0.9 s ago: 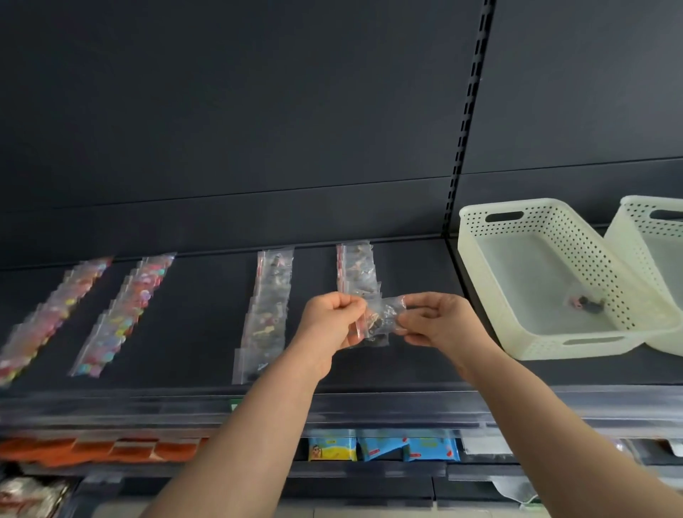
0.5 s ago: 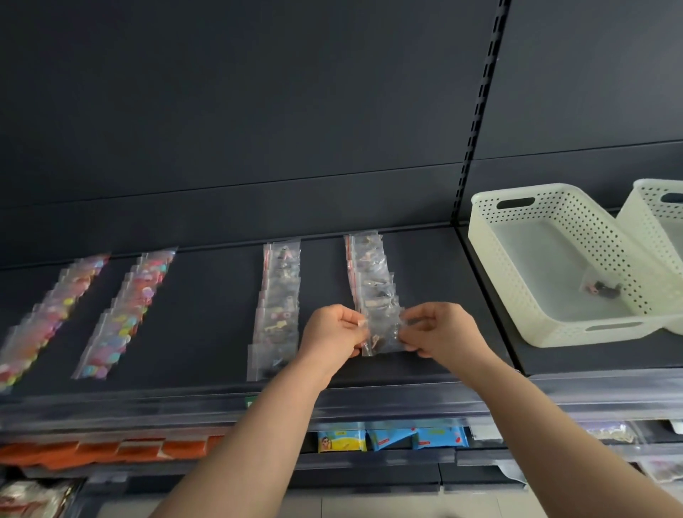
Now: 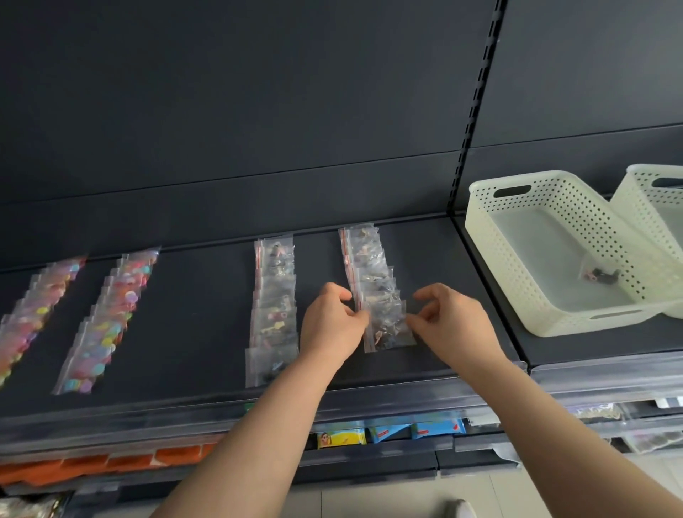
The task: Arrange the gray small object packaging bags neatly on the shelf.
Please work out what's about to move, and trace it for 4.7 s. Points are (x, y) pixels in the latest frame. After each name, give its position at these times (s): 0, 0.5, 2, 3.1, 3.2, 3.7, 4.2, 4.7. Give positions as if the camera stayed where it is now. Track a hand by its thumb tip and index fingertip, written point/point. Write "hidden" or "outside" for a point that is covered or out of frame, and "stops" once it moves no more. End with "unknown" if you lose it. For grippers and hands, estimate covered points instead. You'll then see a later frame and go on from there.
small clear bag of gray metal parts: (387, 332) hidden (411, 334) hidden hidden hidden hidden hidden
small clear bag of dark and pink metal parts: (599, 273) hidden (452, 272) (387, 347) (387, 347) (394, 350) stops
cream perforated plastic basket: (568, 253) (568, 253) (568, 253) (568, 253) (568, 253) (568, 253) (568, 253) (600, 256)
left hand: (364, 308)/(353, 296) (515, 253)/(526, 251) (439, 272)/(436, 272) (371, 334)/(357, 320) (372, 336)/(355, 321) (371, 307)/(358, 297) (543, 280)/(513, 282) (585, 287)/(551, 272)
right hand: (406, 315)/(414, 297) (589, 266)/(571, 260) (467, 254)/(462, 265) (395, 344)/(408, 320) (396, 344)/(410, 318) (436, 314)/(433, 300) (620, 297)/(598, 291) (666, 296)/(640, 298)

